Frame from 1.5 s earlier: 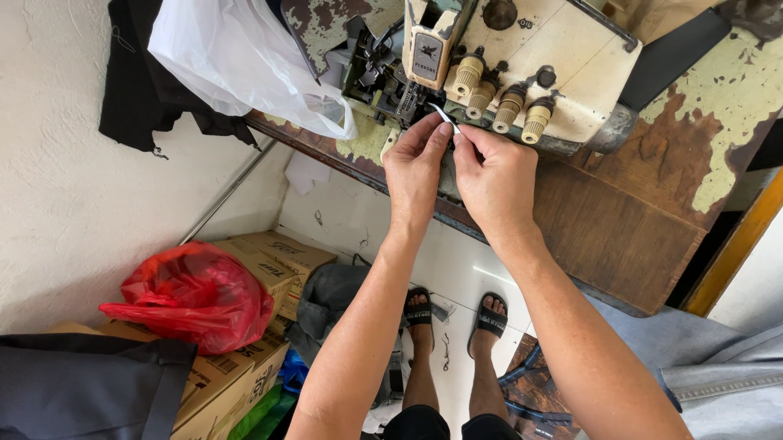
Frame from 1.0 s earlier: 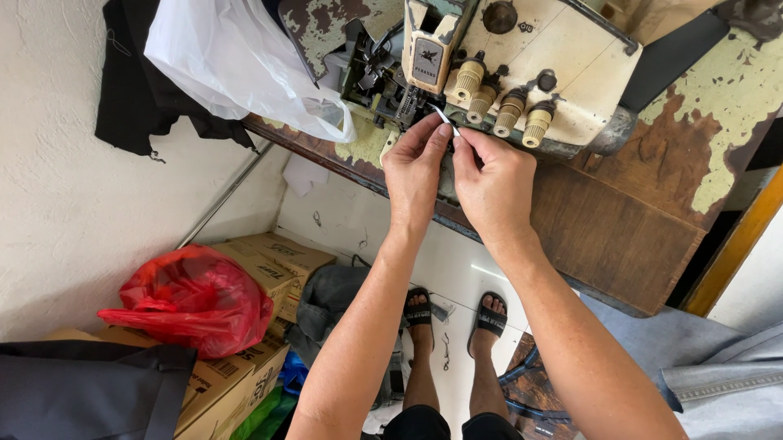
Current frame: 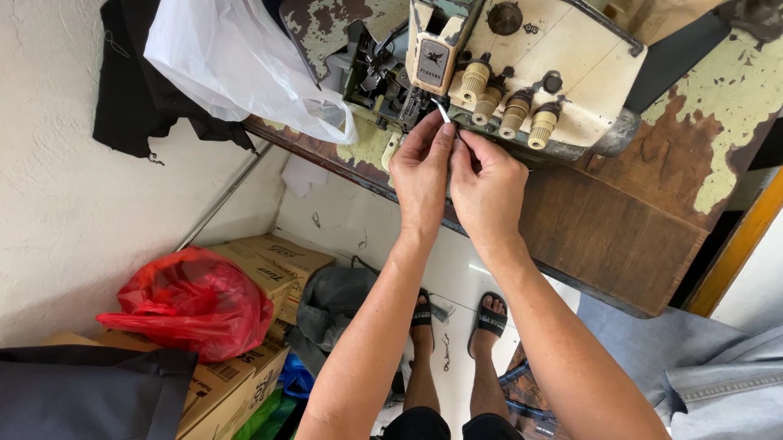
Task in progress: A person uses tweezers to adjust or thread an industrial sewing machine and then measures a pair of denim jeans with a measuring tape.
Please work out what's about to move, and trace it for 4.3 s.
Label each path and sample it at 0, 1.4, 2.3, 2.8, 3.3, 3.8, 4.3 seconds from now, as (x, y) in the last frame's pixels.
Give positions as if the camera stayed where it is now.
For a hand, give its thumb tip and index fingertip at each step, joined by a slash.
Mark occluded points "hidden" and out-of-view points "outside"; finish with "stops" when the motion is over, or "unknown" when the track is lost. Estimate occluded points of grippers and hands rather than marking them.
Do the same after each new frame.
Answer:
metal tweezers: (445, 117) (533, 219) (688, 299) (505, 236) (480, 222) (483, 200) (472, 190)
chipped metal cloth plate: (325, 27) (325, 27) (325, 27) (325, 27) (325, 27) (325, 27) outside
gray hinged looper cover: hidden (447, 176) (447, 176) (447, 176) (444, 169) (450, 140) (435, 126)
left hand: (452, 124)/(442, 110) (479, 226)/(487, 228) (530, 224)/(555, 215) (438, 306)/(443, 277) (366, 86)/(350, 52) (368, 83)/(355, 58) (340, 51)/(327, 18)
right hand: (456, 139)/(453, 129) (519, 242)/(518, 231) (666, 302)/(655, 289) (493, 237)/(480, 241) (487, 210)/(473, 218) (491, 187)/(478, 187) (482, 176)/(467, 174)

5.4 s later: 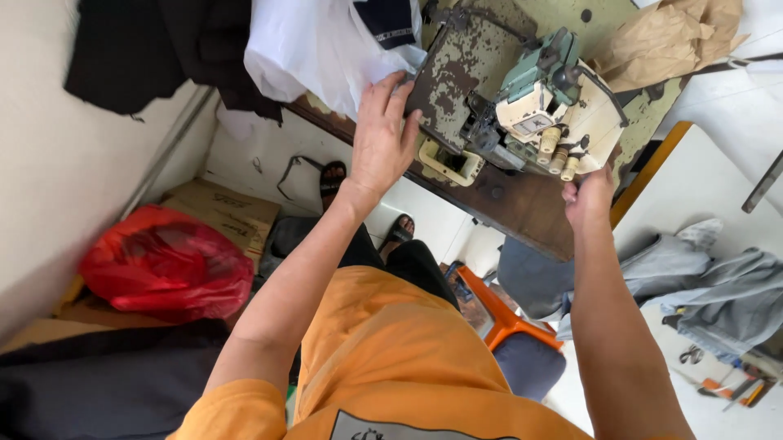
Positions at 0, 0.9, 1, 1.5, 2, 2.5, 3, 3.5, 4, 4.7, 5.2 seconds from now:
chipped metal cloth plate: (462, 76) (475, 48) stops
left hand: (416, 109)/(412, 82) (489, 122)/(489, 120) (486, 120)/(487, 118) (470, 110)/(470, 118) (455, 89)/(462, 100) (478, 104)/(479, 108) (481, 103)/(481, 112) (449, 61)/(443, 79) (431, 75)/(454, 69) (481, 118)/(489, 119) (488, 119)/(489, 115)
right hand: (590, 161)/(588, 151) (592, 146)/(581, 153) (591, 147)/(581, 154) (596, 178)/(584, 185) (582, 166)/(570, 175) (581, 168)/(567, 176) (580, 177)/(564, 184) (597, 138)/(576, 147) (601, 139)/(579, 146) (616, 135)/(595, 139) (613, 134)/(594, 138)

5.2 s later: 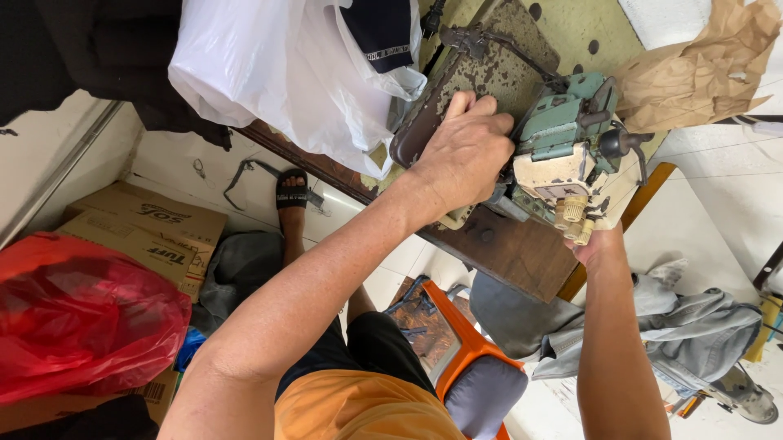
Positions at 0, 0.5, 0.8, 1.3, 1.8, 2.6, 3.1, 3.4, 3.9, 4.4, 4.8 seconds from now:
metal tweezers: hidden hidden hidden (529, 283) (490, 195) (488, 198) (487, 204) (484, 212) (447, 268) (375, 361) (439, 376)
left hand: (491, 168)/(494, 164) (489, 163)/(487, 158) (438, 116)/(464, 96) (411, 208)/(429, 198) (480, 192)/(487, 185) (477, 202)/(493, 190) (480, 191)/(490, 179) (483, 173)/(507, 162) (489, 168)/(486, 174) (496, 201)/(494, 214) (323, 141)/(338, 136)
right hand: (618, 187)/(595, 187) (617, 191)/(596, 190) (614, 192)/(594, 191) (523, 296)/(516, 287) (484, 211)/(466, 214) (481, 213)/(471, 208) (489, 216)/(471, 210) (487, 230)/(468, 225) (465, 280)/(439, 292) (401, 364)/(386, 390) (466, 404)/(448, 374)

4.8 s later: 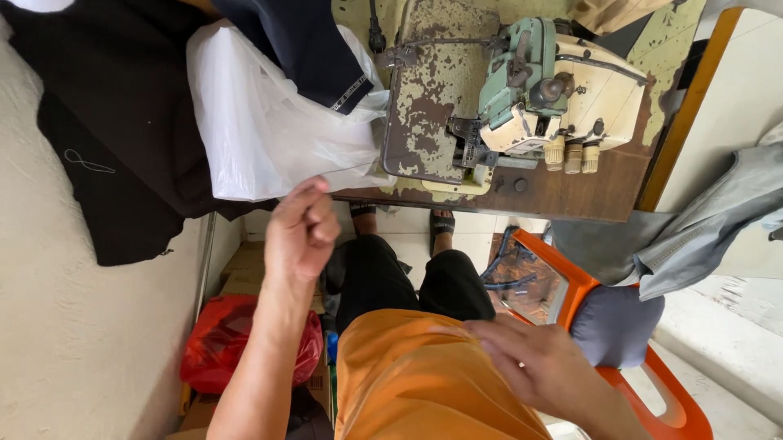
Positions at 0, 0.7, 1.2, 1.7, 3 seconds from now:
metal tweezers: (460, 331) (548, 298) (586, 345) (543, 267) (671, 288)
left hand: (318, 192)/(324, 187) (434, 215)/(437, 202) (384, 114)/(384, 117) (418, 156)/(409, 149) (477, 149)/(464, 136)
right hand: (487, 346)/(467, 327) (532, 294)/(526, 284) (562, 330)/(550, 328) (534, 268)/(521, 264) (624, 250)/(616, 229)

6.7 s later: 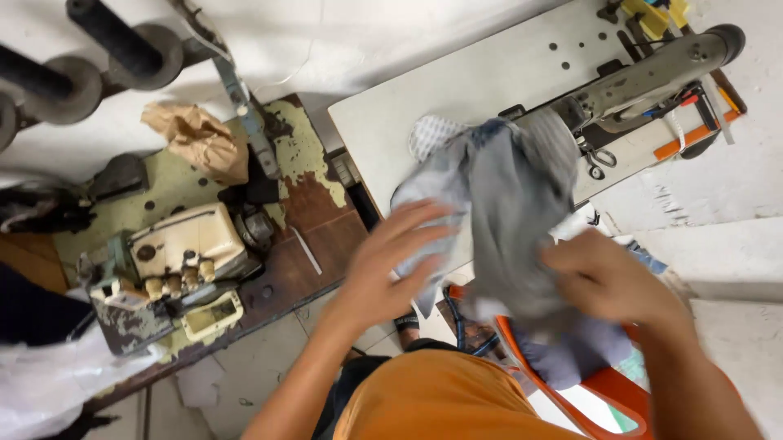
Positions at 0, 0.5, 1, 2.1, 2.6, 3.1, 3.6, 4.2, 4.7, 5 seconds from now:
light blue denim jeans: (502, 208) (453, 329) (305, 381) outside (14, 360) (6, 360) outside (14, 359) (36, 358) (7, 366)
left hand: (440, 264)/(458, 240) (560, 334)/(581, 335) outside (108, 316)/(97, 294) (124, 323)/(104, 312) (120, 312)/(102, 308) (103, 286)/(102, 290) (126, 285)/(115, 285) (111, 405)/(90, 410) (96, 389)/(90, 419)

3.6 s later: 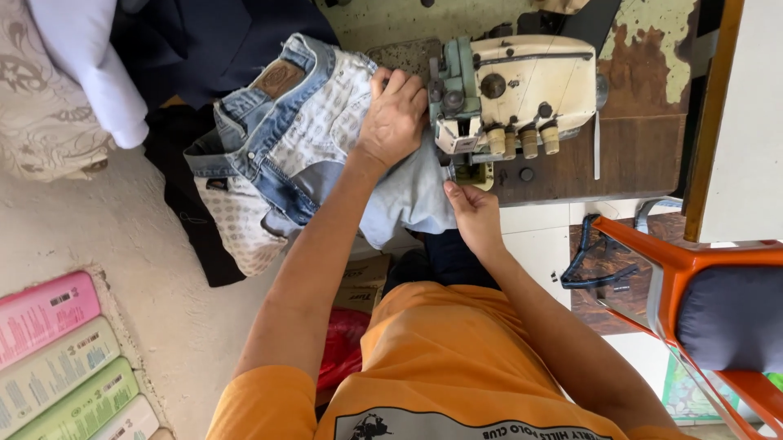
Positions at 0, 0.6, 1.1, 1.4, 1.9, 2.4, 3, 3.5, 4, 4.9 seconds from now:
light blue denim jeans: (324, 153) (324, 158) (327, 156) (318, 156) (321, 154) (329, 164) (335, 166) (324, 154) (324, 163) (329, 148)
left hand: (419, 103)/(419, 108) (431, 110)/(421, 105) (388, 238)/(355, 230) (372, 215)/(364, 242) (367, 205)/(360, 223) (366, 201)/(355, 223) (365, 204)/(354, 225) (367, 201)/(361, 216) (364, 194)/(362, 199) (382, 196)/(374, 191)
right hand: (447, 185)/(470, 214) (440, 194)/(443, 214) (437, 200)/(439, 215) (439, 206)/(443, 225) (439, 203)/(443, 225) (490, 205)/(486, 204) (622, 171)/(602, 177) (445, 214)/(450, 218) (431, 222)/(436, 245) (437, 208)/(450, 232)

